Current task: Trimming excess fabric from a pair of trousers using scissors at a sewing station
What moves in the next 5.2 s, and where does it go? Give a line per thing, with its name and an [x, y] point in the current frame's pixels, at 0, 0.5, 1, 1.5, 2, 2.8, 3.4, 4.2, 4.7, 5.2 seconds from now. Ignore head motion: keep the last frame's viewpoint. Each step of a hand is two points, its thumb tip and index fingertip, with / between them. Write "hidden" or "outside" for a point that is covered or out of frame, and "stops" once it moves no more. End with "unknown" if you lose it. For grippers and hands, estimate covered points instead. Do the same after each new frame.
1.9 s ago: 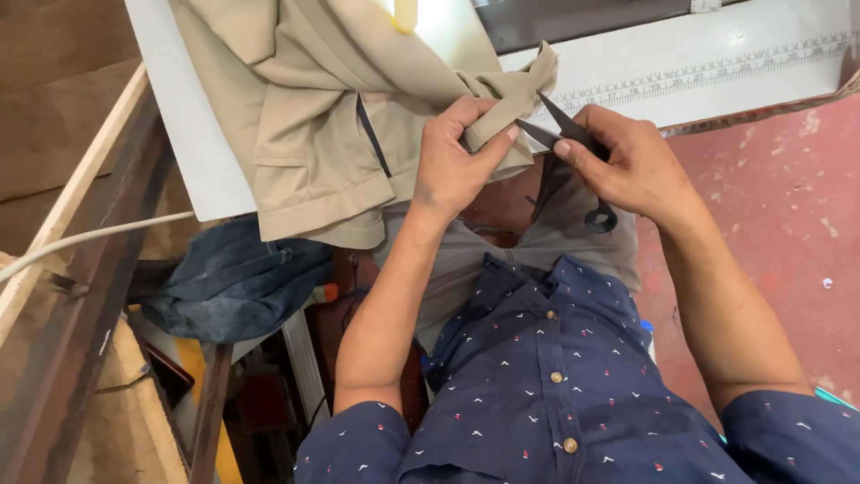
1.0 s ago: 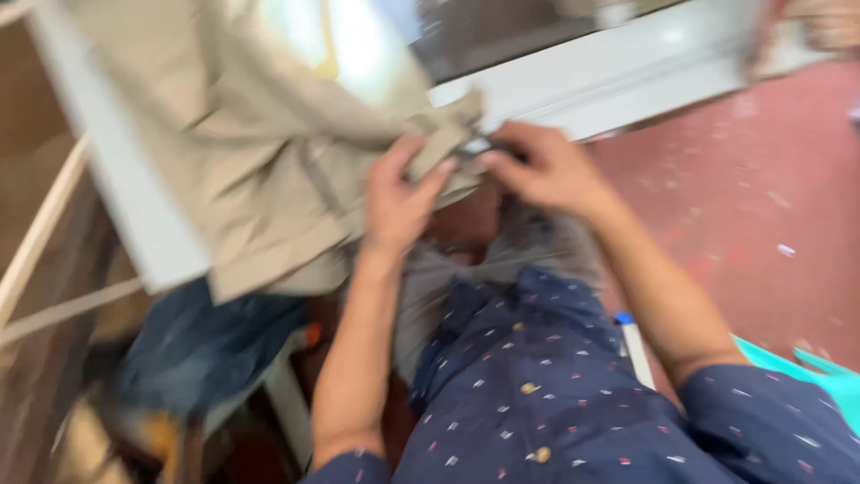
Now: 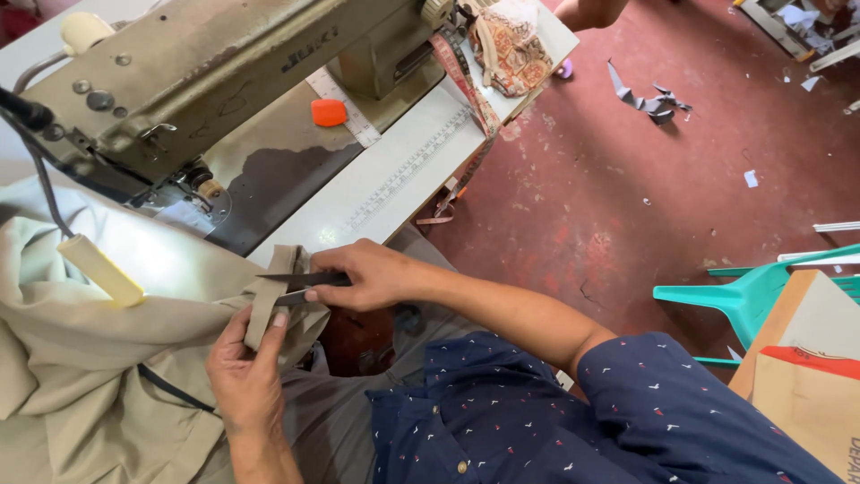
black metal scissors: [327, 285] [316, 291] [315, 286] [314, 280] [313, 279] [323, 260] [311, 302] [316, 297] [317, 301] [312, 312]
beige trousers: [121, 336] [101, 340] [69, 363] [62, 367] [51, 377] [110, 378] [122, 396] [130, 397] [136, 396] [128, 404]
left hand: [279, 314]/[270, 298] [270, 325]/[264, 309] [268, 320]/[265, 306] [274, 303]/[266, 298] [276, 297]/[266, 293] [286, 310]/[267, 300] [271, 332]/[257, 326] [270, 343]/[266, 329] [276, 340]/[269, 322] [267, 348]/[258, 350]
right hand: [311, 296]/[329, 289] [301, 303]/[319, 294] [297, 300]/[317, 292] [302, 295]/[313, 295] [301, 290]/[311, 294] [319, 269]/[327, 265] [307, 311]/[314, 311] [310, 305]/[332, 301] [307, 309]/[329, 302] [303, 322]/[322, 316]

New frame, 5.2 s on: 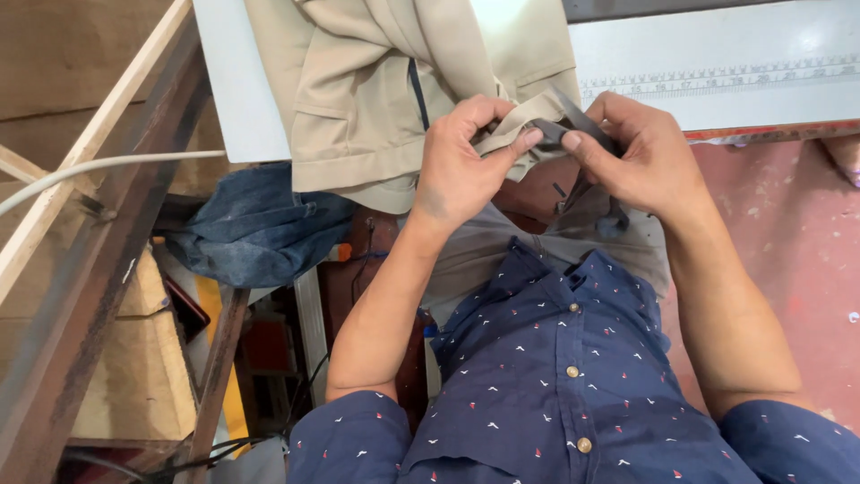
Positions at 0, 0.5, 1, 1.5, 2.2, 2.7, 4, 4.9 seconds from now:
black metal scissors: [586, 134] [586, 138] [587, 138] [577, 147] [579, 155] [596, 136] [603, 151] [595, 142]
left hand: [538, 133]/[526, 128] [536, 141]/[535, 126] [534, 146]/[536, 127] [538, 159]/[519, 134] [526, 157]/[527, 144] [507, 153]/[503, 139] [544, 137]/[551, 120] [543, 140]/[545, 125]
right hand: [568, 137]/[590, 148] [567, 141]/[593, 154] [569, 141]/[594, 154] [558, 150]/[585, 159] [563, 156]/[583, 168] [577, 143]/[594, 129] [585, 150]/[615, 158] [575, 140]/[603, 149]

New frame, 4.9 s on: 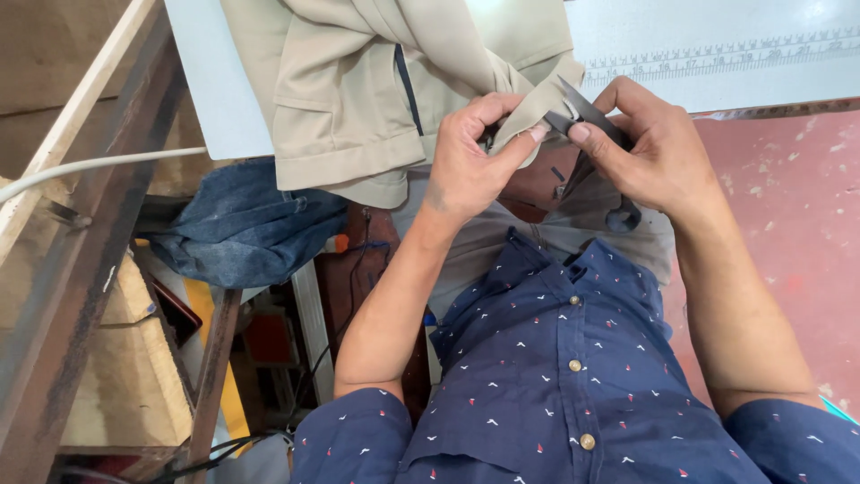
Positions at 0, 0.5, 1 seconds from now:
right hand: [574, 127]/[604, 136] [588, 120]/[621, 133] [575, 123]/[607, 138]

